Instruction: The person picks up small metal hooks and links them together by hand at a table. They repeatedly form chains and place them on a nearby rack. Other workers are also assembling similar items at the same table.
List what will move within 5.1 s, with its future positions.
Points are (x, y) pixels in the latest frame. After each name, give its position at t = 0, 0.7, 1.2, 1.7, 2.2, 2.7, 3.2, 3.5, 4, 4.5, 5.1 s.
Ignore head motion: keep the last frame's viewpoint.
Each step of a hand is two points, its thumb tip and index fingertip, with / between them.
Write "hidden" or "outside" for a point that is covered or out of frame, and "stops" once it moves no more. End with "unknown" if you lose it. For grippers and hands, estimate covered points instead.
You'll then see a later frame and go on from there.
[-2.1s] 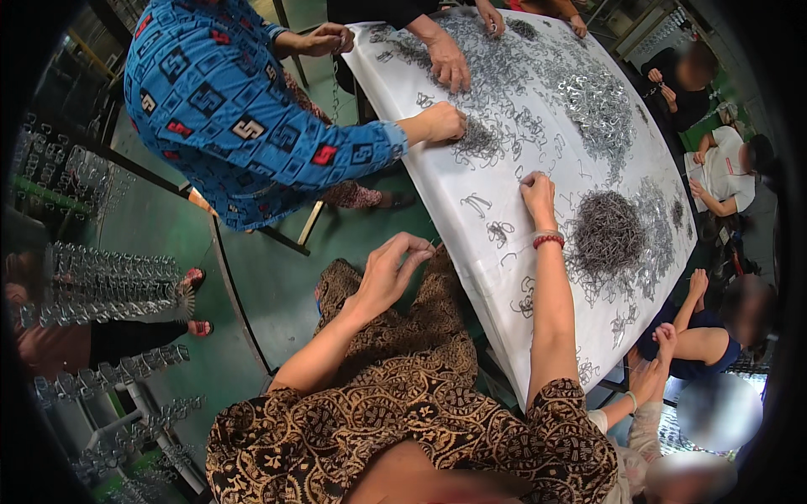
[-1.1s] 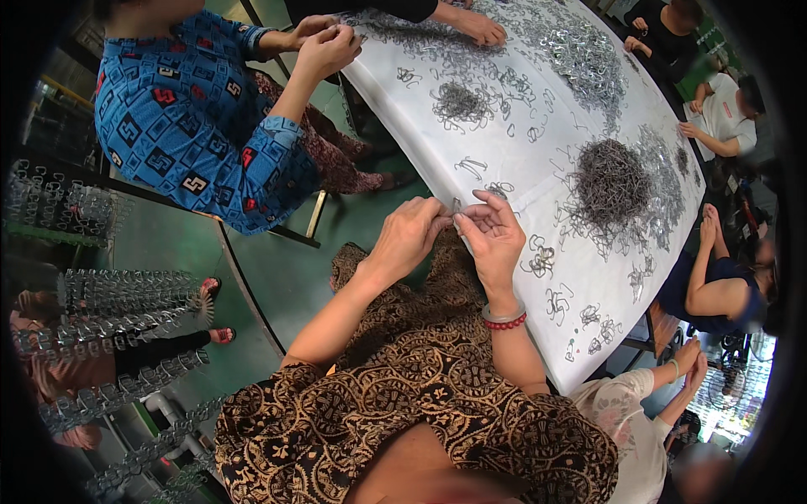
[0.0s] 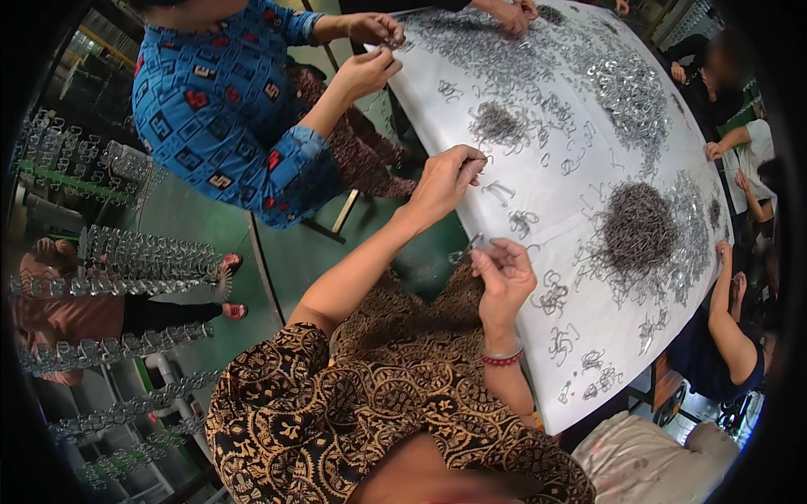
chain of linked metal hooks: (473, 247) (485, 244) (462, 239) (461, 247) (469, 248) (468, 260) (463, 259) (460, 262) (475, 244) (475, 238) (459, 232)
small metal hook: (485, 160) (485, 236) hidden hidden hidden hidden hidden hidden hidden hidden hidden
small metal hook: hidden hidden hidden (548, 165) (475, 243) hidden hidden hidden hidden hidden hidden
small metal hook: hidden hidden hidden hidden hidden hidden hidden (480, 171) (476, 237) hidden hidden
left hand: (475, 166)/(477, 161) (469, 246)/(471, 238) (451, 239)/(454, 236) (452, 252)/(453, 245) (457, 252)/(460, 245) (465, 191)/(463, 182) (495, 154)/(495, 149) (467, 181)/(469, 175) (466, 250)/(468, 240) (458, 231)/(462, 228) (445, 230)/(449, 227)
right hand: (476, 250)/(489, 239) (482, 252)/(498, 239) (542, 199)/(536, 187) (552, 170)/(551, 166) (486, 241)/(476, 205) (470, 266)/(475, 259) (465, 263)/(468, 250) (468, 261)/(472, 250) (478, 253)/(479, 243) (515, 219)/(514, 205) (550, 154)/(550, 148)

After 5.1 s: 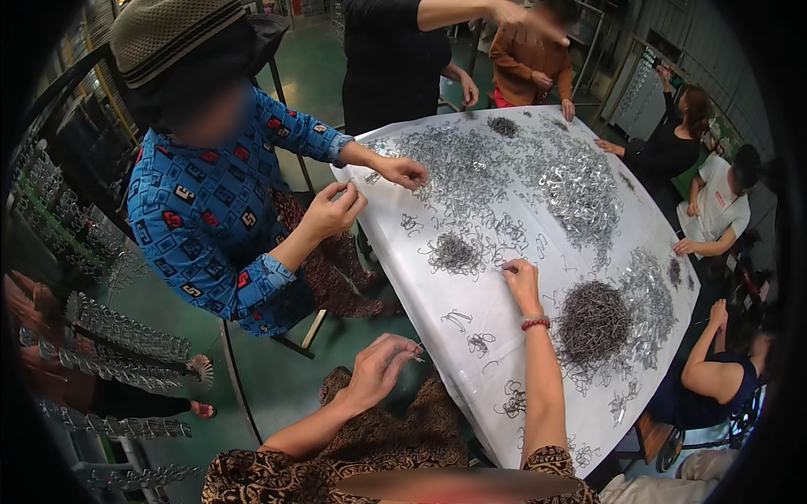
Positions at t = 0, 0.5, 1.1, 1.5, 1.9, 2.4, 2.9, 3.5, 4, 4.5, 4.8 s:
chain of linked metal hooks: (420, 353) (391, 344) (411, 373) (411, 366) (407, 375) (408, 398) (401, 401) (404, 394) (419, 388) (430, 383) (429, 376)
small metal hook: (503, 267) (399, 348) hidden hidden hidden hidden hidden hidden hidden hidden hidden
small metal hook: hidden hidden hidden hidden hidden hidden hidden hidden (432, 281) (435, 375) (431, 369)
left hand: (408, 352)/(411, 349) (386, 350)/(389, 346) (415, 322)/(417, 316) (461, 273)/(456, 274) (444, 284)/(449, 280) (461, 338)/(467, 331) (476, 282)/(474, 278) (461, 242)/(464, 238) (446, 283)/(445, 283) (428, 368)/(430, 368) (419, 366)/(421, 366)
right hand: (505, 271)/(505, 265) (406, 357)/(409, 353) (415, 379)/(416, 376) (421, 377)/(423, 374) (417, 386)/(420, 384) (414, 403)/(420, 386) (408, 406)/(415, 386) (415, 402)/(418, 391) (430, 389)/(437, 369) (438, 384)/(451, 362) (432, 383)/(443, 363)

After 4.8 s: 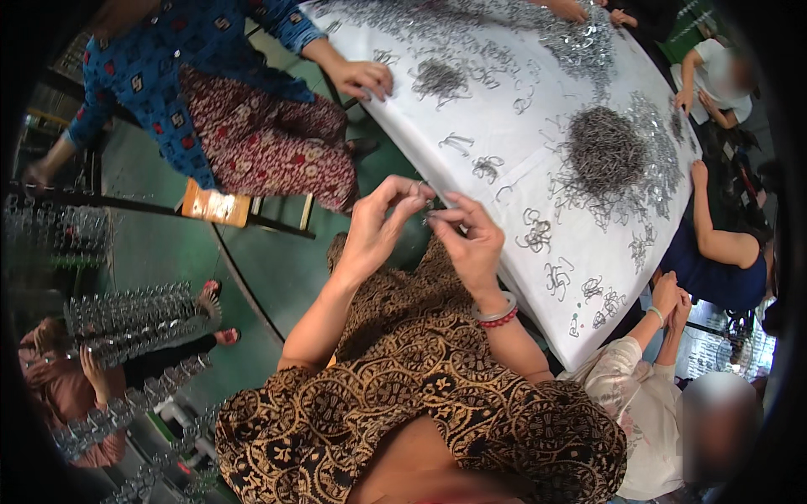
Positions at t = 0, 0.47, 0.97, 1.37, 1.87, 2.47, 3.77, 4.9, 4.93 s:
chain of linked metal hooks: (429, 212) (424, 200) (443, 194) (449, 187) (438, 199) (391, 241) hidden (421, 190) (424, 183)
small metal hook: hidden hidden (492, 97) (452, 179) hidden hidden hidden hidden hidden
small metal hook: hidden hidden hidden hidden hidden hidden (568, 228) (419, 174) (422, 176)
left hand: (414, 200)/(417, 199) (418, 201)/(415, 197) (436, 201)/(432, 193) (445, 197)/(438, 188) (419, 183)/(417, 165) (412, 92)/(408, 87) (546, 223)/(555, 219) (411, 182)/(408, 172) (413, 185)/(409, 173)
right hand: (434, 220)/(442, 193) (509, 105)/(504, 95) (496, 98)/(495, 92) (455, 178)/(456, 175) (453, 191)/(448, 170) (399, 252)/(399, 243) (404, 233)/(402, 226) (427, 193)/(428, 184) (428, 192)/(429, 183)

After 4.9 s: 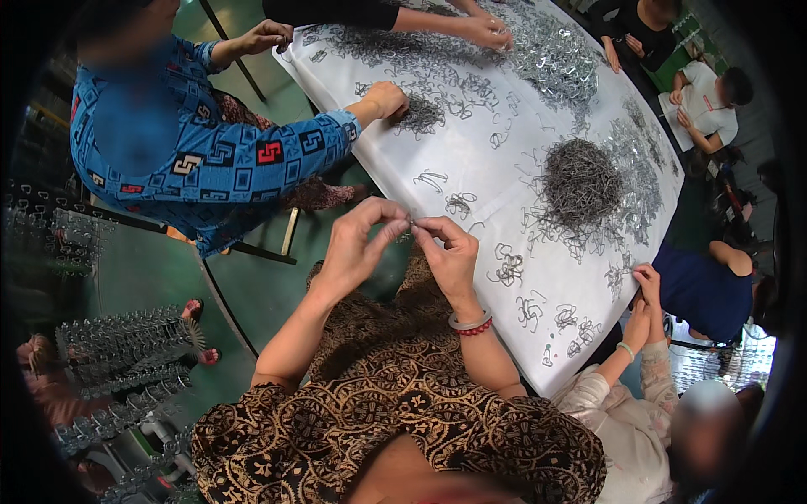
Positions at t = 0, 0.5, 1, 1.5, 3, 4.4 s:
chain of linked metal hooks: (411, 226) (406, 226) (399, 225) (412, 218) (401, 264) (418, 231)
small metal hook: hidden hidden hidden hidden (429, 150) (418, 226)
left hand: (401, 227)/(398, 217) (397, 231)/(398, 224) (395, 229)/(392, 224) (404, 230)/(399, 220) (431, 154)/(419, 154) (410, 235)/(408, 227)
right hand: (415, 233)/(416, 225) (452, 203)/(449, 189) (473, 124)/(469, 104) (422, 215)/(438, 178) (405, 272)/(410, 249) (421, 241)/(435, 216)

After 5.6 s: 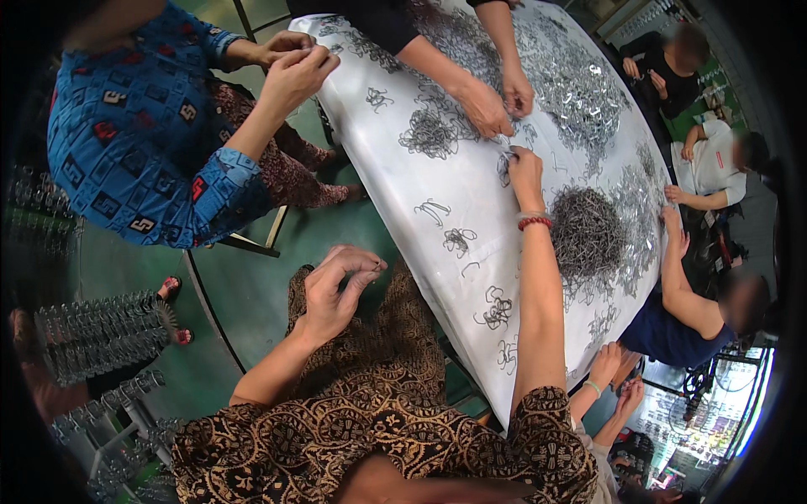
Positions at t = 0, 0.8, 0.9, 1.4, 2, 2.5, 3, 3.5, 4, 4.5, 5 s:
chain of linked metal hooks: (382, 267) (386, 269) (389, 271) (388, 282) (379, 319) (372, 325) (365, 336) (374, 330) (407, 306) (413, 301) (421, 284)
small metal hook: (509, 152) (384, 260) (389, 265) hidden hidden hidden hidden hidden hidden hidden hidden
small metal hook: hidden hidden hidden hidden hidden hidden hidden hidden hidden (397, 157) (425, 275)
left hand: (376, 271)/(370, 267) (375, 279)/(373, 272) (378, 280)/(376, 273) (361, 222)/(361, 212) (395, 140)/(395, 139) (403, 145)/(400, 146) (438, 229)/(435, 228) (412, 182)/(406, 178) (391, 150)/(390, 145) (390, 160)/(393, 159) (413, 281)/(416, 271)
right hand: (511, 156)/(513, 144) (394, 272)/(398, 254) (397, 277)/(410, 250) (397, 290)/(412, 266) (386, 324)/(395, 307) (382, 331)/(389, 315) (377, 342)/(383, 324) (382, 333)/(390, 319) (411, 313)/(424, 296) (418, 306)/(431, 290) (430, 287)/(445, 275)

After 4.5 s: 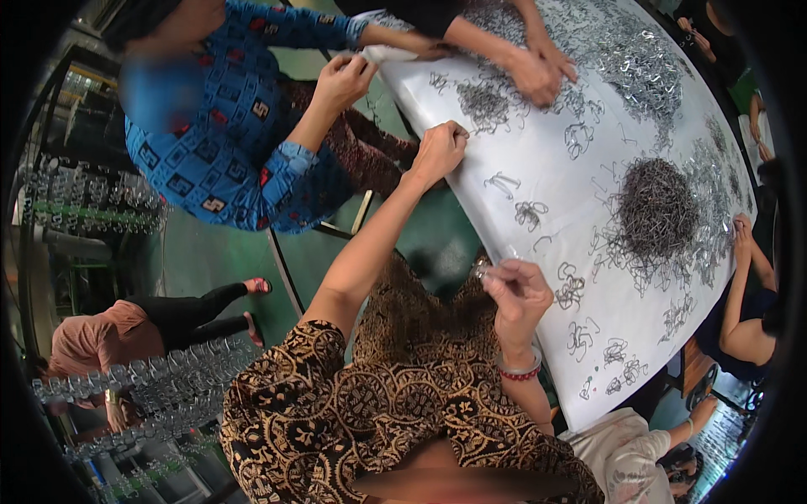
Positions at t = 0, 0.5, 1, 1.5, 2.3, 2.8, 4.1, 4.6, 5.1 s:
chain of linked metal hooks: (480, 271) (487, 253) (487, 223) (443, 256) (450, 237) (467, 252) (444, 286) (463, 254) (467, 235)
small metal hook: (465, 136) (489, 241) (491, 199) hidden hidden hidden hidden hidden hidden
small metal hook: hidden hidden hidden (578, 148) (520, 153) (469, 246) hidden hidden hidden
small metal hook: hidden hidden hidden hidden hidden hidden (465, 133) (459, 252) (465, 230)
left hand: (459, 139)/(462, 138) (477, 247)/(481, 237) (480, 218)/(481, 210) (435, 248)/(438, 242) (442, 245)/(441, 237) (458, 258)/(457, 250) (465, 142)/(464, 139) (452, 262)/(447, 251) (459, 243)/(455, 231)
right hand: (485, 277)/(498, 261) (498, 257)/(513, 245) (520, 232)/(532, 215) (576, 152)/(580, 142) (521, 160)/(517, 148) (470, 242)/(468, 228) (451, 288)/(451, 279) (473, 258)/(475, 248) (476, 239)/(476, 231)

